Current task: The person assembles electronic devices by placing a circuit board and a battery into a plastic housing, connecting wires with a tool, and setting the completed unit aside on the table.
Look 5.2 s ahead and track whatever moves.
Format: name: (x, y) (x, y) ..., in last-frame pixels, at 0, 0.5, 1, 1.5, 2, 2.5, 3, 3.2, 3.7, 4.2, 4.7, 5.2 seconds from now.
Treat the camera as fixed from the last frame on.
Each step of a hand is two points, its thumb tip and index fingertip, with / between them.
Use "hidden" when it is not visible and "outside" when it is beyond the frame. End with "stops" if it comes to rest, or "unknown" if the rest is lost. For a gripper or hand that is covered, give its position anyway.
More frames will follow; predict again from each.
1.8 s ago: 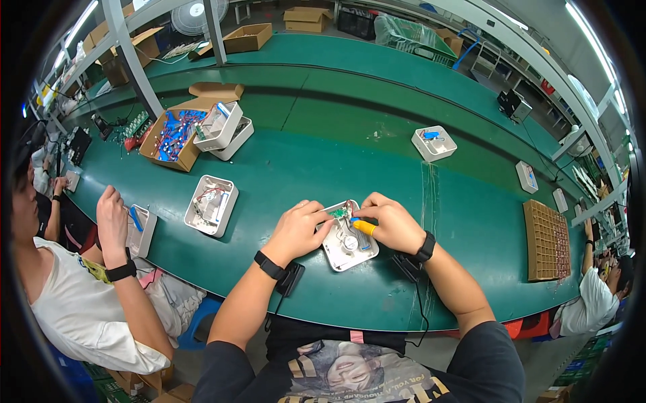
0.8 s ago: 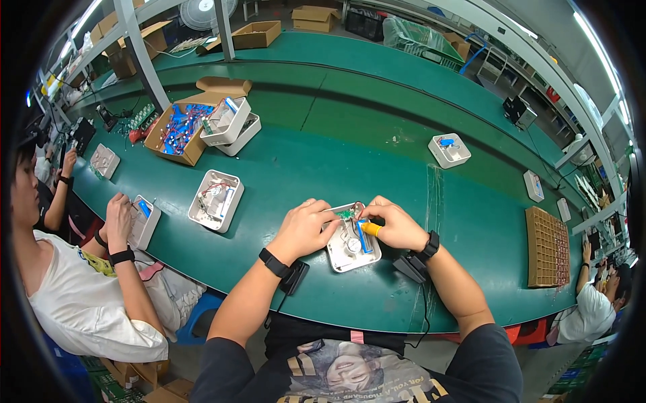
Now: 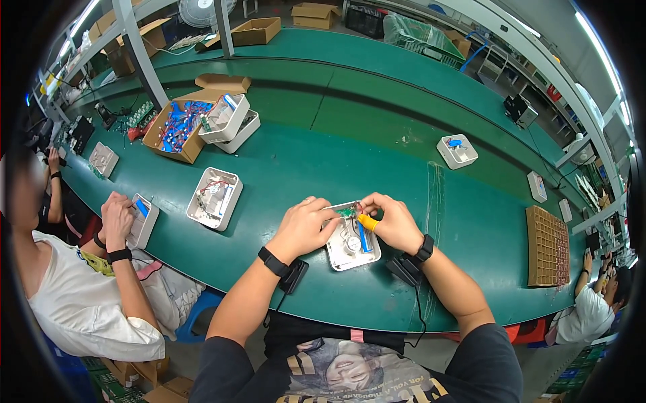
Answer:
white plastic housing: (351, 237) (350, 234) (342, 231) (366, 204) (398, 124) stops
white plastic housing: (214, 198) (214, 198) (214, 198) (214, 198) (279, 188) (334, 199) (341, 217) (346, 226) (348, 230) (351, 230) stops
blue battery: (362, 237) (362, 237) (362, 237) (370, 200) (412, 120) stops
blue battery: (224, 199) (224, 199) (224, 199) (250, 199) (286, 197) (337, 216) (344, 234) (362, 241) stops
green circuit board: (345, 213) (345, 211) (340, 209) (348, 179) hidden hidden hidden hidden hidden hidden hidden hidden
green circuit board: hidden hidden hidden hidden hidden (324, 183) (335, 199) (342, 209) (348, 214) (353, 199) (352, 201) (344, 206)
left hand: (336, 221)/(334, 218) (336, 221)/(334, 217) (331, 218)/(330, 214) (271, 182)/(263, 170) (327, 214)/(331, 206) (320, 195)/(318, 187) (326, 204)/(328, 193) (332, 211)/(336, 199) (337, 214)/(339, 197) (335, 225)/(336, 190) (333, 223)/(338, 195) (333, 217)/(333, 203)
right hand: (361, 219)/(359, 211) (365, 220)/(363, 214) (373, 228)/(369, 220) (369, 231)/(377, 226) (365, 213)/(362, 184) (360, 213)/(357, 187) (358, 218)/(354, 208) (358, 219)/(353, 211) (361, 224)/(359, 218) (368, 213)/(369, 209) (368, 213)/(368, 205) (364, 217)/(362, 211)

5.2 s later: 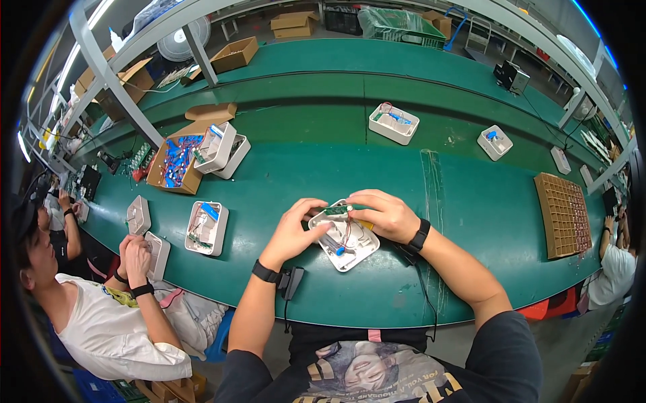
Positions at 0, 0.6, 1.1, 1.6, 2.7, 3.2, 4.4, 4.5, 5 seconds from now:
white plastic housing: (344, 236) (349, 243) (351, 248) (353, 249) (354, 248) (353, 246) (349, 235) stops
blue battery: (333, 245) (333, 245) (333, 245) (333, 245) (333, 245) (333, 245) hidden hidden (374, 221)
green circuit board: (336, 211) (338, 212) (338, 223) (343, 225) (344, 225) (340, 224) (338, 216) stops
left hand: (328, 223)/(327, 209) (332, 234)/(330, 216) (336, 234)/(332, 215) (335, 235)/(334, 227) (337, 233)/(334, 230) (337, 233)/(335, 230) (331, 225)/(326, 224) stops
right hand: (357, 219)/(352, 213) (357, 218)/(357, 211) (358, 227)/(357, 222) (360, 227)/(358, 223) (365, 226)/(360, 221) (356, 245)/(355, 233) (360, 240)/(357, 235) (359, 242)/(352, 235) (377, 220)/(375, 209)

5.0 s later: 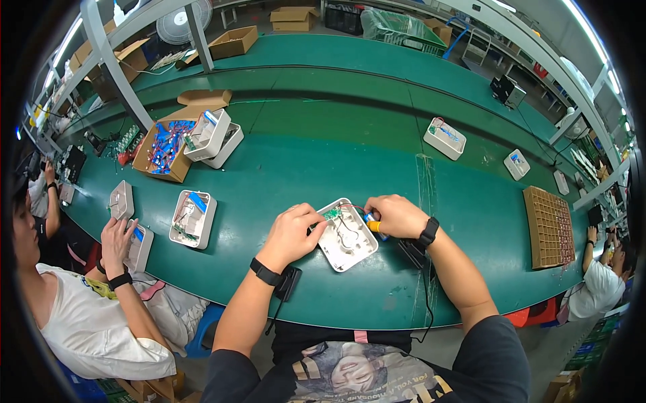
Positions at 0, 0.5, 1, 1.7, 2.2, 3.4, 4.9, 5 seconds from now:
white plastic housing: (343, 235) (345, 236) (345, 235) (346, 237) (345, 236) (338, 224) (333, 215) (332, 215)
blue battery: (376, 225) (358, 238) (356, 240) (365, 224) (365, 224) (365, 224) (290, 202) (288, 202)
green circuit board: (332, 215) (334, 215) (333, 212) (334, 212) (333, 212) (322, 203) (320, 193) (320, 192)
left hand: (325, 225)/(321, 223) (325, 225)/(322, 223) (327, 222)/(325, 216) (343, 240)/(342, 232) (344, 238)/(340, 230) (318, 216)/(318, 210) (308, 206)/(312, 201) (311, 206)/(313, 202)
right hand: (370, 223)/(368, 211) (361, 222)/(355, 214) (356, 224)/(357, 217) (350, 211)/(343, 206) (361, 218)/(352, 208) (366, 205)/(354, 199) (344, 221)/(332, 211) (347, 225)/(334, 215)

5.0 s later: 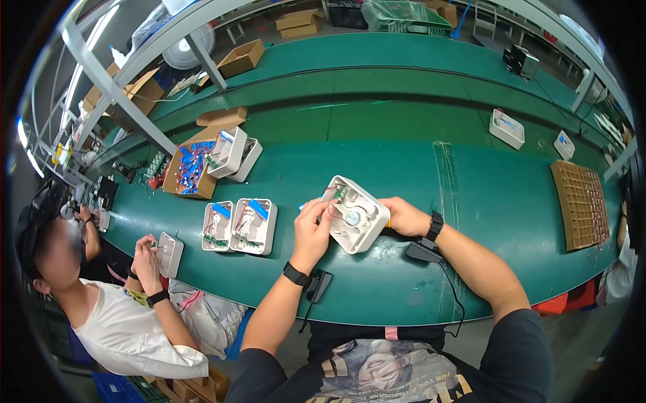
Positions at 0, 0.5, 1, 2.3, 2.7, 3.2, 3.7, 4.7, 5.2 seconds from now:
white plastic housing: (353, 214) (344, 207) (358, 235) (362, 249) (355, 244) (355, 246) (357, 243) (375, 133) (375, 133)
white plastic housing: (253, 226) (253, 226) (253, 226) (253, 226) (253, 226) (253, 226) (253, 226) (253, 224) (297, 208)
blue battery: (306, 206) (313, 209) (319, 212) (366, 174) (376, 232) (374, 240) (371, 238) (380, 133) (380, 133)
blue battery: (258, 209) (258, 209) (258, 209) (258, 209) (258, 209) (258, 209) (258, 209) (261, 204) (312, 194)
green circuit board: (339, 192) (332, 188) (360, 209) (369, 229) (361, 222) (362, 220) (353, 218) hidden hidden
green circuit board: (247, 240) (247, 240) (247, 240) (247, 240) (247, 240) (247, 240) (247, 240) (246, 235) (265, 229)
left hand: (331, 207)/(334, 203) (329, 203)/(329, 196) (353, 219)/(351, 213) (359, 241)/(362, 234) (355, 233)/(357, 227) (356, 232)/(357, 226) (348, 219)/(349, 214) outside outside
right hand: (369, 221)/(357, 213) (380, 216)/(370, 207) (389, 180)/(383, 176) (368, 185)/(361, 169) (391, 241)/(391, 231) (400, 249)/(392, 238) (398, 268)/(392, 261) (300, 223)/(275, 218) (329, 219)/(322, 216)

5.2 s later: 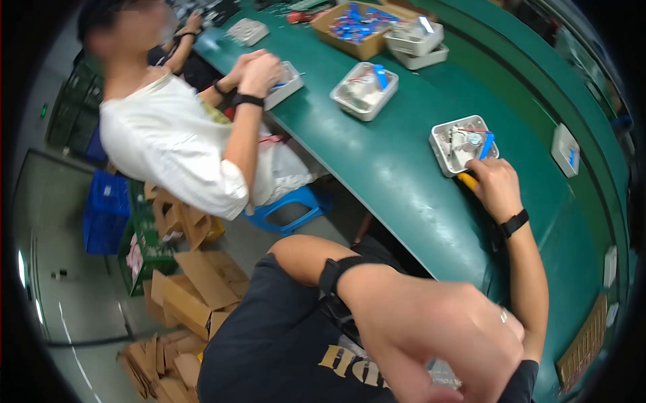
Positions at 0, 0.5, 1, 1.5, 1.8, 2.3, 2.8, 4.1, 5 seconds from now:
white plastic housing: (464, 145) (462, 189) (455, 187) (456, 196) (458, 194) (466, 199) (463, 204) (464, 185) (465, 185)
blue battery: (487, 146) (489, 197) (504, 181) (512, 177) (517, 175) (517, 175) (517, 175) (517, 175) (500, 185)
green circuit board: (421, 136) (440, 146) (456, 156) (475, 173) (473, 167) (470, 171) (465, 177) (462, 162) (464, 162)
left hand: outside (444, 176)/(439, 164) (447, 160)/(441, 155) (466, 168)/(464, 170) (444, 181)/(439, 154) (455, 180)/(467, 149) (455, 187)/(464, 166) (452, 169)/(449, 166) (452, 168)/(450, 167)
right hand: (473, 177)/(472, 169) (483, 195)/(490, 177) (483, 183)/(483, 167) (473, 189)/(475, 175) (478, 187)/(482, 180) (483, 185)/(485, 177) (479, 193)/(478, 184) (476, 191)/(479, 184) (488, 192)/(488, 177)

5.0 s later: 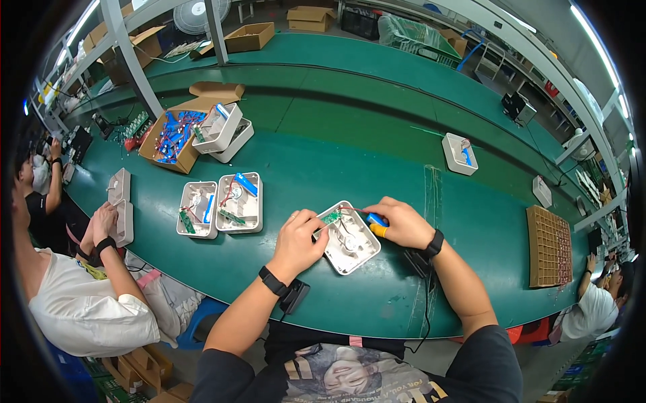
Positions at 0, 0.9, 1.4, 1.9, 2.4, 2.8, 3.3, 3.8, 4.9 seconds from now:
white plastic housing: (344, 238) (352, 240) (352, 243) (353, 242) (353, 242) (351, 241) (353, 240) (352, 233) (369, 195)
blue battery: (376, 222) (368, 240) (368, 242) (366, 238) (366, 238) (366, 238) (366, 238) (367, 226) (382, 192)
green circuit board: (332, 217) (335, 221) (337, 223) (337, 223) (334, 224) (334, 223) (337, 221) (337, 210) (356, 176)
left hand: (324, 228)/(321, 228) (330, 232)/(326, 231) (331, 234)/(328, 233) (333, 234)/(330, 232) (317, 217)/(314, 212) (331, 229)/(328, 215) (331, 233)/(331, 228) (329, 225)/(332, 216) (286, 202)/(283, 184)
right hand: (374, 226)/(367, 212) (353, 227)/(350, 216) (356, 227)/(352, 219) (361, 229)/(357, 216) (372, 200)/(370, 199) (363, 217)/(361, 213) (378, 230)/(367, 221) (372, 248)/(359, 234) (397, 198)/(384, 201)

